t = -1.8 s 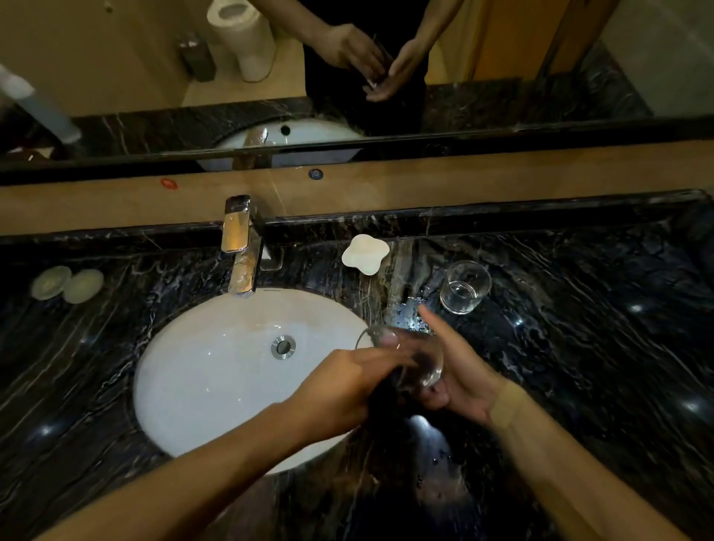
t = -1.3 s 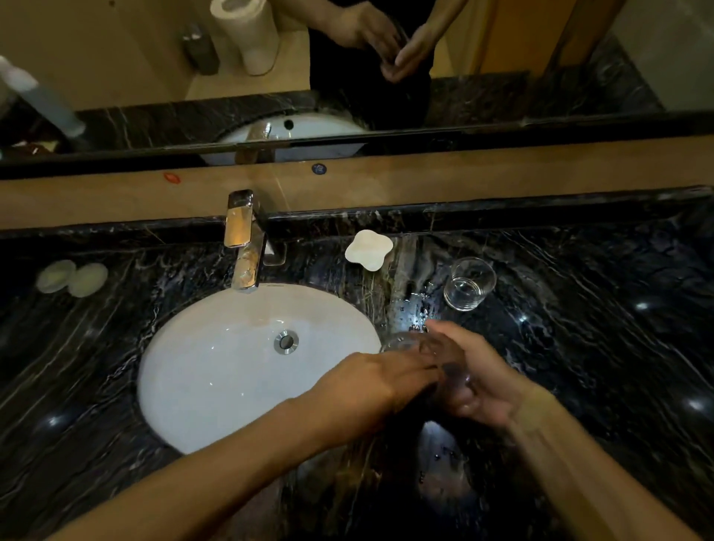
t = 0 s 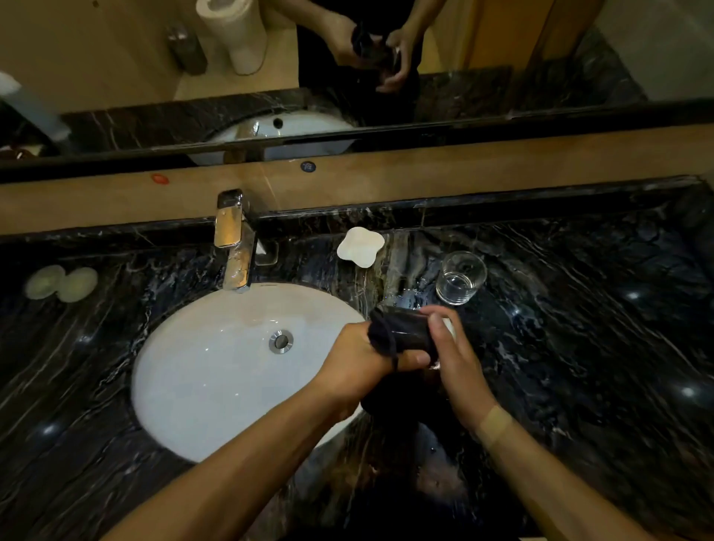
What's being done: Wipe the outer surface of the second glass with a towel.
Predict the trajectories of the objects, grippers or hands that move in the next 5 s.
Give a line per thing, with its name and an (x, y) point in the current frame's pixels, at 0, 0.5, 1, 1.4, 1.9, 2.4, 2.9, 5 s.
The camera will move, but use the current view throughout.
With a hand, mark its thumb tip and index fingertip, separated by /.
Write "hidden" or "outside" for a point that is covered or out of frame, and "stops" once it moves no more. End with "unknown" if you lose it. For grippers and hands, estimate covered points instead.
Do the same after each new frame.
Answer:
clear drinking glass: (422, 338) (427, 353) (428, 356) (421, 354) (431, 371) (435, 358) (433, 311) (424, 331)
dark navy towel: (393, 351) (399, 380) (413, 381) (396, 378) (399, 387) (383, 360) (386, 322) hidden
left hand: (426, 361)/(425, 333) (420, 382)/(423, 354) (435, 394)/(433, 371) (403, 365)/(401, 363) (422, 397)/(409, 382) (409, 383)/(413, 354) (408, 307)/(393, 284) unknown
right hand: (438, 315)/(418, 312) (433, 308)/(394, 342) (426, 318)/(412, 363) (440, 315)/(412, 322) (421, 323)/(391, 369) (429, 408)/(395, 321) (407, 297)/(441, 272) (436, 285)/(399, 285)

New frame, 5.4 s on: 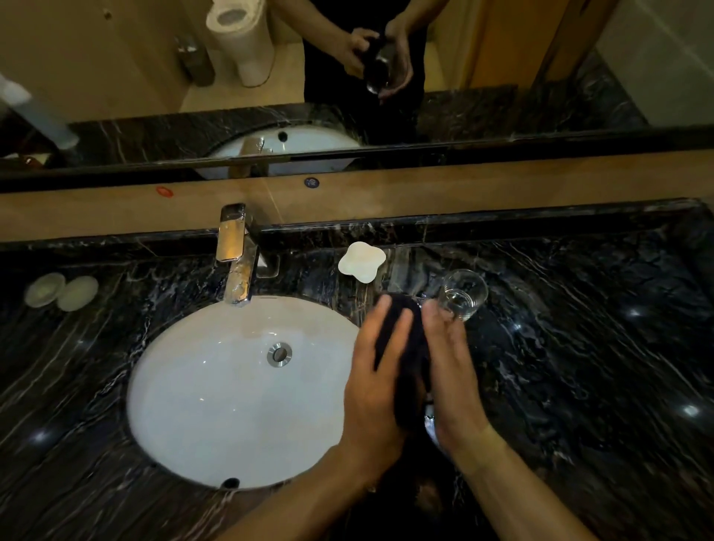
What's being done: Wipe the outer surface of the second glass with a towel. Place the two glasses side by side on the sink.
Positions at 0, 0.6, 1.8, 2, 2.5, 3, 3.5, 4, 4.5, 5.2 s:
clear drinking glass: (424, 348) (416, 343) (425, 348) (421, 345) (400, 335) (413, 347) (509, 355) (492, 349) stops
dark navy towel: hidden (374, 342) (386, 341) (359, 330) (392, 411) (388, 416) (354, 375) (313, 239) (323, 254) (305, 279)
right hand: (425, 303)/(409, 306) (450, 297)/(433, 295) (396, 332)/(406, 304) (415, 324)/(409, 292) (367, 373)/(396, 287) (372, 379)/(412, 301) (476, 364)/(517, 323) (458, 367)/(499, 326) (457, 364)/(496, 324) (458, 373)/(497, 326)

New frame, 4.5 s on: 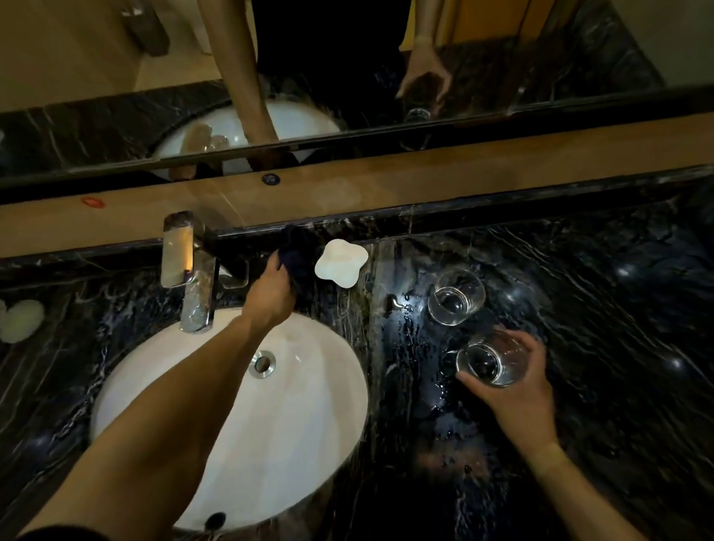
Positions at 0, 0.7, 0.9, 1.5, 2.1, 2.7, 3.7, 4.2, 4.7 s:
clear drinking glass: (492, 359) (493, 360) (494, 361) (491, 360) (370, 457) outside outside outside outside
clear drinking glass: (455, 297) (455, 297) (455, 297) (430, 311) (193, 508) outside outside outside outside
dark navy towel: (297, 257) (279, 288) (279, 288) (279, 288) (279, 288) (279, 288) (279, 288) (279, 288) hidden
left hand: (290, 283)/(294, 249) (373, 314)/(376, 281) (447, 347)/(431, 268) (449, 342)/(422, 296) (240, 523)/(195, 449) outside outside outside outside
right hand: (454, 384)/(496, 332) (456, 390)/(497, 334) (461, 392)/(499, 336) (461, 388)/(499, 337) (346, 506)/(360, 425) outside outside outside outside

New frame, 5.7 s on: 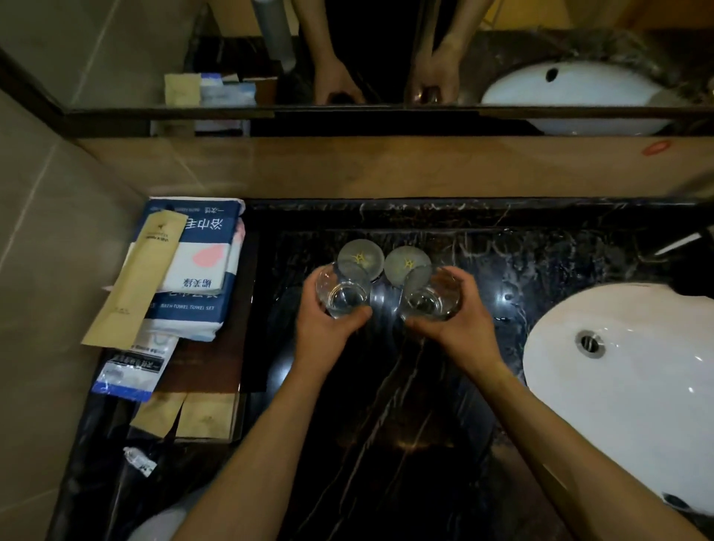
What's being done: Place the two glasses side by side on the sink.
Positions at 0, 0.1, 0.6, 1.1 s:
clear drinking glass: (430, 296) (426, 274) (416, 245) (415, 250)
clear drinking glass: (344, 290) (347, 269) (361, 239) (360, 244)
left hand: (370, 314)/(337, 270) (376, 290)/(344, 247) (380, 264)/(360, 218) (376, 269)/(355, 224)
right hand: (403, 324)/(437, 271) (402, 301)/(434, 250) (391, 267)/(424, 225) (388, 268)/(423, 229)

